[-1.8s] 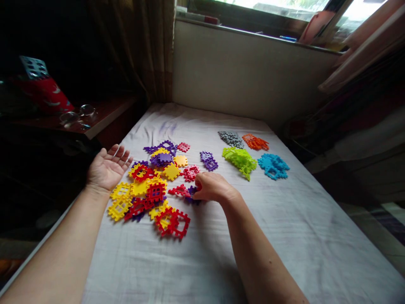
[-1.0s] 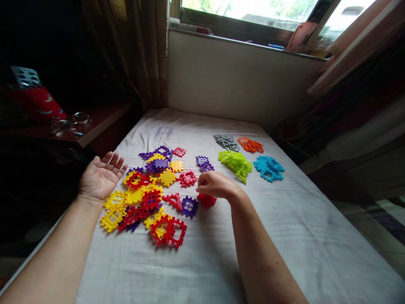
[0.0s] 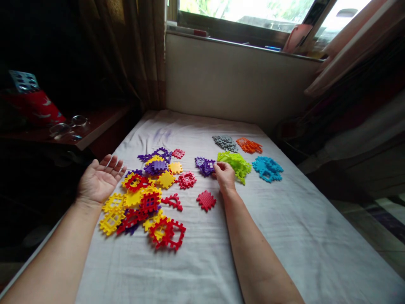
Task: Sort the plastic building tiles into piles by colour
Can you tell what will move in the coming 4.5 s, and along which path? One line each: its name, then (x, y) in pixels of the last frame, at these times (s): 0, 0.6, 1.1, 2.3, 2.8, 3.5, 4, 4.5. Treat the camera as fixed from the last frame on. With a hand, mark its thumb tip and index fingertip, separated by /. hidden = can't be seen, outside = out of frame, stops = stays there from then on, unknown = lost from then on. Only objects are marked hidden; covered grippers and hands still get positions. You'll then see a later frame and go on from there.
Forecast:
solid purple square tile: hidden hidden (149, 212) (149, 212) (153, 210) (199, 166) stops
purple frame tile: (130, 228) (130, 228) (130, 228) (130, 228) (130, 228) (130, 228) (130, 228) (122, 229)
right hand: (213, 163)/(215, 162) (182, 178)/(181, 172) (173, 196)/(171, 185) (161, 197)/(161, 189) (154, 214)/(162, 203) (203, 162)/(203, 162) (140, 216)/(138, 211) (133, 218)/(133, 211)

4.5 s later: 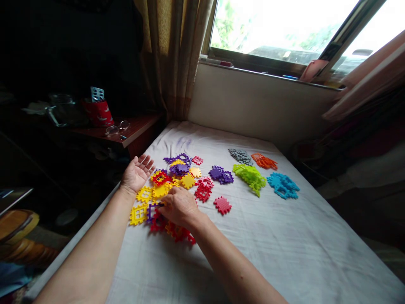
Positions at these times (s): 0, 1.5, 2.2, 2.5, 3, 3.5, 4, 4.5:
purple patterned tile: (182, 169) (185, 168) (223, 163) (218, 167) hidden hidden hidden hidden
solid purple square tile: (178, 170) (178, 170) (178, 170) (178, 170) (178, 169) (217, 162) hidden hidden
small purple tile: hidden hidden hidden hidden hidden (185, 172) (184, 172) (212, 158)
left hand: (138, 156)/(144, 156) (150, 161)/(155, 158) stops
right hand: (161, 207)/(160, 202) (190, 166)/(192, 164) (220, 162)/(225, 163) (216, 163)/(219, 162) (176, 171)/(179, 166) (215, 162)/(219, 163) (187, 174)/(185, 170) (212, 160)/(213, 160)

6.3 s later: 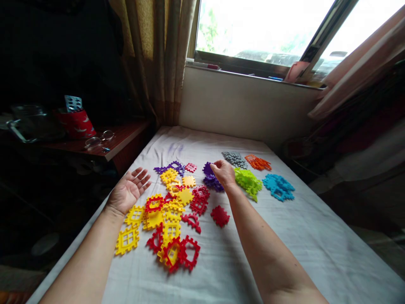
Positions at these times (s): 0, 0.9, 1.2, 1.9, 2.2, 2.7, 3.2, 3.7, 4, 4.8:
purple patterned tile: (180, 171) (181, 171) (197, 163) (211, 173) (211, 173) (211, 173) (211, 173) (211, 173) hidden hidden
purple frame tile: (175, 166) (175, 166) (175, 166) (175, 166) (175, 166) (202, 174) (202, 174) (202, 174) hidden hidden
purple triangle tile: (160, 171) (160, 171) (160, 171) (160, 171) (160, 171) (160, 171) (160, 171) (159, 168) (199, 164) hidden
bunch of purple tiles: hidden hidden hidden hidden hidden hidden hidden (213, 177) (213, 177) (206, 162)
right hand: (212, 165)/(213, 166) (182, 175)/(182, 174) (196, 168)/(196, 167) (183, 169)/(178, 165) (179, 169)/(176, 169) (217, 171)/(217, 172) (196, 168)/(196, 168) (159, 171)/(160, 168) (194, 166)/(197, 162) (199, 167)/(204, 159)

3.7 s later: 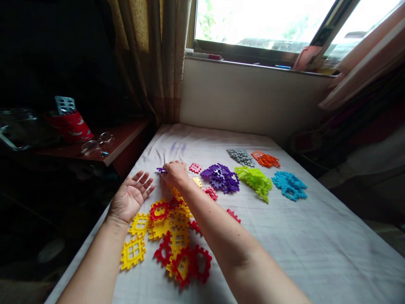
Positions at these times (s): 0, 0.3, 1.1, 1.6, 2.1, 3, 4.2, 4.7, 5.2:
solid red square tile: (234, 217) (234, 217) (234, 217) (234, 217) (234, 217) (235, 224) hidden hidden (242, 238)
purple triangle tile: (162, 171) (204, 164) hidden hidden hidden hidden hidden hidden hidden
bunch of purple tiles: (220, 177) (220, 177) (210, 162) (210, 152) (213, 154) stops
red square frame tile: (195, 168) (195, 168) (195, 168) (195, 168) (195, 168) (220, 193) (226, 201) (226, 198) (229, 181)
solid yellow square tile: (191, 201) (191, 201) (191, 201) (191, 201) (191, 201) (191, 201) hidden (219, 223) (226, 233)
bunch of red and yellow tiles: (170, 230) (170, 230) (170, 230) (170, 230) (170, 230) (179, 220) (191, 216) (194, 220) (187, 224)
left hand: (136, 178)/(141, 173) (135, 178)/(141, 173) (136, 179)/(141, 174) (135, 178)/(141, 174) (136, 178)/(141, 174) (187, 183)/(181, 179) (179, 228)/(176, 212) (180, 194)/(177, 182) (202, 192)/(198, 186)
right hand: (162, 173)/(163, 170) (199, 167)/(201, 162) (203, 167)/(209, 158) (202, 154)/(208, 148) (199, 155)/(201, 149) (227, 201)/(222, 199) (204, 248)/(207, 226) (233, 215)/(232, 200) (231, 178)/(225, 176)

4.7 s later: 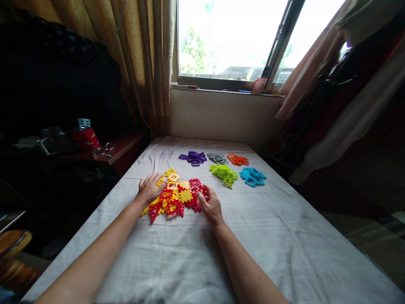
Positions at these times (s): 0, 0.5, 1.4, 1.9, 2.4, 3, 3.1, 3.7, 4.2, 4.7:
red square frame tile: (196, 183) (202, 174) (194, 174) (193, 174) (193, 174) hidden hidden hidden hidden hidden
red lattice tile: hidden (193, 182) (193, 182) (187, 183) (195, 170) (194, 171) (194, 171) (194, 171) (194, 171) hidden
red window tile: hidden hidden (196, 197) (196, 197) (196, 197) (196, 196) (197, 194) (199, 178) (198, 176) hidden
red window tile: hidden hidden hidden hidden hidden hidden hidden (195, 202) (194, 200) (196, 177)
bunch of red and yellow tiles: (171, 198) (168, 205) (158, 210) stops
left hand: (163, 183)/(163, 177) (182, 183)/(180, 181) (167, 180)/(167, 181) (135, 179)/(135, 180) (137, 181)/(137, 181) stops
right hand: (198, 193)/(201, 186) (202, 171)/(200, 171) (189, 176)/(192, 170) (187, 194)/(192, 192) (199, 175)/(199, 175) (198, 196)/(198, 196) (198, 192)/(198, 194) (204, 177)/(204, 177) (196, 197)/(195, 196) (196, 177)/(196, 176)

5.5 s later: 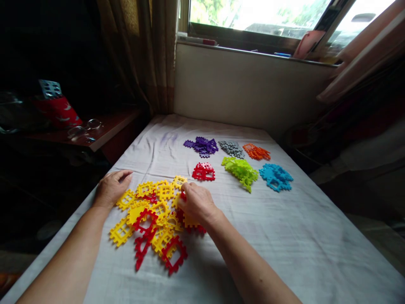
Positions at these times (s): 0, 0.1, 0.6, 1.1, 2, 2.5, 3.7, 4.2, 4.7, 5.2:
solid red square tile: (215, 222) (215, 222) (215, 222) (215, 222) (205, 169) (198, 167) (194, 167) stops
red triangle tile: (183, 198) (185, 195) (207, 169) (206, 169) hidden hidden hidden hidden hidden hidden
red window tile: (202, 222) (202, 222) (202, 222) (202, 222) (202, 222) (202, 222) (209, 183) (201, 173) (207, 174) (207, 174)
solid yellow square tile: (193, 214) (193, 214) (193, 214) (193, 214) (193, 214) (193, 214) (193, 214) (193, 214) (191, 207) (192, 203)
right hand: (180, 200)/(182, 194) (183, 198)/(181, 191) (209, 160)/(212, 164) (215, 174)/(213, 175) (202, 170)/(208, 163) (197, 164)/(200, 159) (209, 192)/(216, 184) (193, 174)/(195, 172) (193, 206)/(190, 201) (196, 220)/(196, 217)

